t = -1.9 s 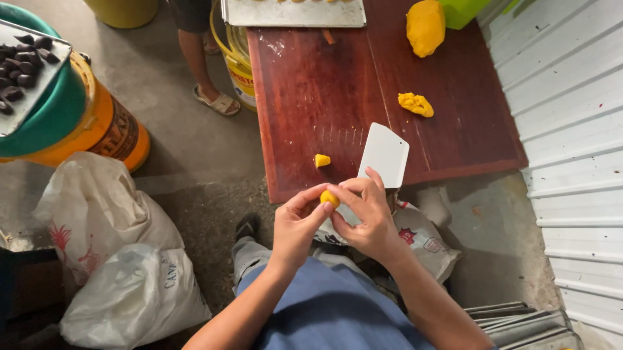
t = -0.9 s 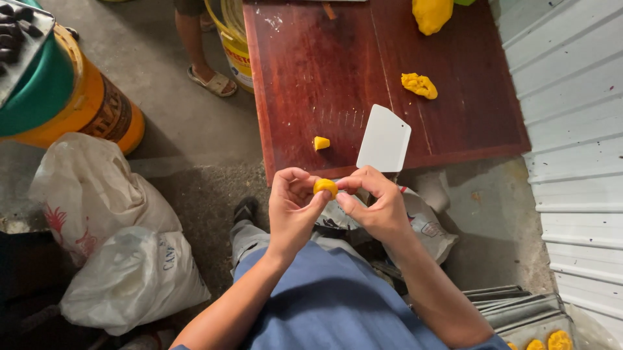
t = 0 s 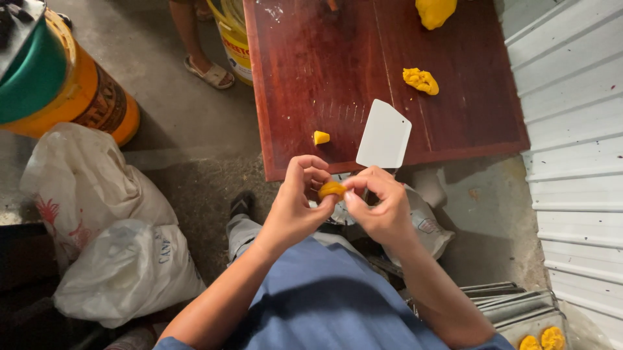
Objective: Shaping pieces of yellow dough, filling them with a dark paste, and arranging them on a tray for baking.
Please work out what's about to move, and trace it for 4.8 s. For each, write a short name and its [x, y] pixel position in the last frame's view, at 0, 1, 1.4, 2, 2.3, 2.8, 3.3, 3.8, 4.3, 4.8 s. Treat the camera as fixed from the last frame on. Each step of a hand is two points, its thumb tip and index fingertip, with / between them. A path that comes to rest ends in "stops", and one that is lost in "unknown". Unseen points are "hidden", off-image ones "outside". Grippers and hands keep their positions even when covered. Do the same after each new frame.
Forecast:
round piece of yellow dough: [332, 190] [335, 197] [337, 197] [339, 200] [340, 200] [342, 204] [340, 204] [342, 206] stops
left hand: [334, 198]/[323, 167] [336, 205]/[331, 173] [336, 209]/[331, 170] [341, 211]/[334, 170] [344, 212]/[333, 170] [343, 214]/[337, 166] [345, 216]/[339, 169] [345, 220]/[346, 171] [348, 220]/[352, 167] [344, 223]/[358, 169]
right hand: [345, 195]/[342, 191] [345, 205]/[346, 195] [350, 206]/[349, 197] [345, 206]/[348, 199] [351, 205]/[351, 204] [354, 209]/[354, 208] [354, 210]/[355, 211] [354, 210]/[355, 208] [356, 210]/[356, 209] [354, 215]/[355, 213]

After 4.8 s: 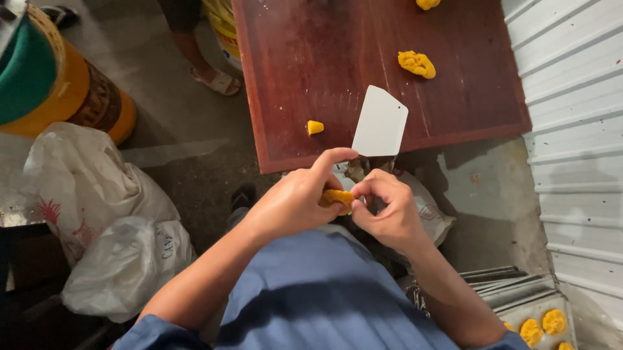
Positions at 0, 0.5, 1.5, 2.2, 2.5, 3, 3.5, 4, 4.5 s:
round piece of yellow dough: [338, 198] [366, 209] outside hidden hidden hidden hidden hidden hidden
rough lump of yellow dough: [417, 64] [417, 64] [417, 64] [417, 64] [406, 57] [306, 76] [306, 80] [315, 86] [313, 91]
left hand: [338, 212]/[350, 156] [362, 222]/[396, 158] [346, 209]/[370, 184] [286, 192]/[287, 165] [264, 217]/[256, 194] [270, 168]/[269, 149] [284, 114]/[281, 97] [317, 79]/[300, 61] [316, 98]/[311, 66]
right hand: [349, 203]/[349, 202] [364, 214]/[372, 189] outside [410, 126]/[419, 106] [386, 61]/[406, 42] [301, 74]/[301, 61] [305, 55]/[309, 40] [325, 75]/[333, 59] [305, 93]/[314, 61]

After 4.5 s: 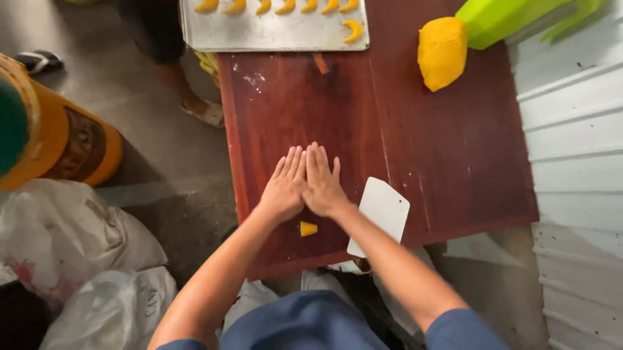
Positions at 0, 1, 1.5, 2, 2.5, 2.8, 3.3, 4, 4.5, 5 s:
rough lump of yellow dough: [305, 178] [299, 187] [295, 187] [291, 187] [298, 196] [303, 201] [299, 217] [293, 243] [302, 222] [301, 234]
left hand: [308, 188]/[303, 154] [305, 229]/[306, 222] [270, 205]/[267, 191] [274, 204]/[264, 189] [271, 203]/[263, 188] [268, 205]/[261, 190] [265, 207]/[260, 192] [248, 212]/[245, 194] [256, 211]/[250, 195] [303, 237]/[282, 216]
right hand: [297, 180]/[308, 146] [280, 155]/[298, 139] [288, 174]/[300, 177] [288, 175]/[301, 180] [288, 189]/[295, 195] [298, 171]/[299, 187] [282, 193]/[293, 194] [272, 249]/[283, 223] [273, 210]/[281, 184] [358, 239]/[366, 221]

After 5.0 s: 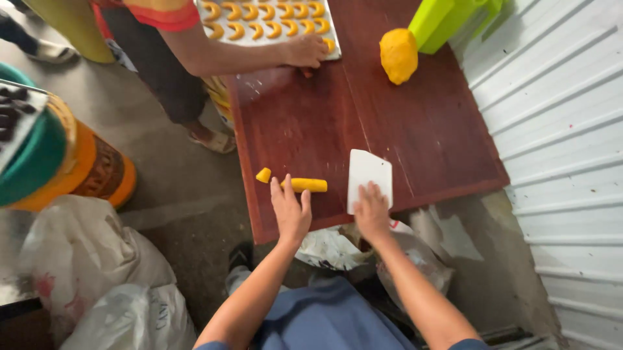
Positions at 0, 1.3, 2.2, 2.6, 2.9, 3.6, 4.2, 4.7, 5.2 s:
rough lump of yellow dough: [305, 185] [278, 222] [282, 165] [309, 205] [320, 201] [313, 194] [328, 180] [320, 215] [316, 201]
white plastic dough scraper: [370, 180] [383, 166] stops
left hand: [307, 192]/[288, 176] [200, 257]/[188, 246] [227, 281]/[216, 271] [261, 256]/[256, 243] [299, 197]/[294, 172] [262, 196]/[253, 182] [270, 191]/[261, 177] [316, 224]/[319, 206] [325, 227]/[321, 203]
right hand: [355, 202]/[359, 185] [281, 229]/[277, 208] [294, 172]/[284, 153] [316, 213]/[305, 193] [356, 179]/[352, 162] [291, 218]/[300, 189] [287, 180]/[292, 160] [324, 220]/[323, 201] [313, 231]/[320, 201]

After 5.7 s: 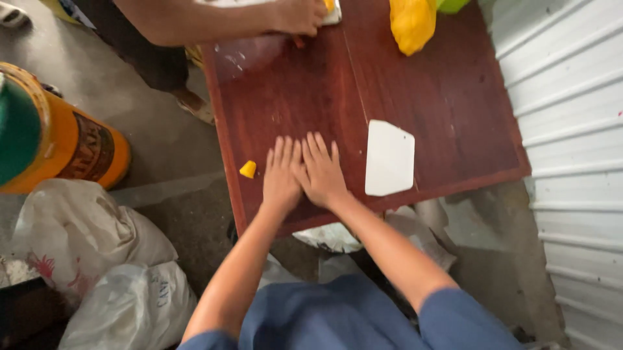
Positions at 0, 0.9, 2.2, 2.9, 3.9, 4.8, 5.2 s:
rough lump of yellow dough: [307, 194] [307, 181] [310, 189] hidden hidden hidden hidden
left hand: [304, 167]/[298, 143] [280, 164]/[284, 145] [300, 166]/[298, 147] [305, 168]/[302, 155] [304, 170]/[300, 156] [307, 187]/[301, 163] [315, 188]/[314, 178]
right hand: [299, 168]/[303, 141] [338, 149]/[336, 131] [306, 161]/[306, 148] [316, 164]/[315, 157] [308, 154]/[311, 151] [304, 177]/[305, 153] [323, 169]/[323, 162]

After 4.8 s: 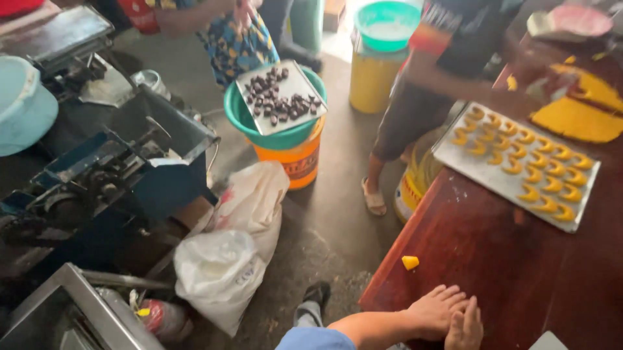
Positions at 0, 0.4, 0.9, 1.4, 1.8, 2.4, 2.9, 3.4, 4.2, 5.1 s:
rough lump of yellow dough: hidden hidden [446, 339] [458, 331] hidden hidden hidden [448, 329] [446, 312] hidden
left hand: [460, 324]/[468, 302] [469, 331]/[471, 323] [471, 303]/[463, 320] [452, 323]/[468, 312] [466, 323]/[456, 318] [478, 311]/[465, 310] [475, 335]/[457, 338] [431, 296]/[435, 290] [427, 298]/[430, 288] [470, 341]/[474, 320]
right hand: [456, 314]/[471, 298] [476, 325]/[477, 321] [469, 307]/[472, 307] [476, 320]/[472, 319] [467, 325]/[467, 323] [471, 317]/[474, 325] [474, 335]/outside [431, 325]/[463, 320] [440, 310]/[459, 296] [469, 338]/[479, 321]

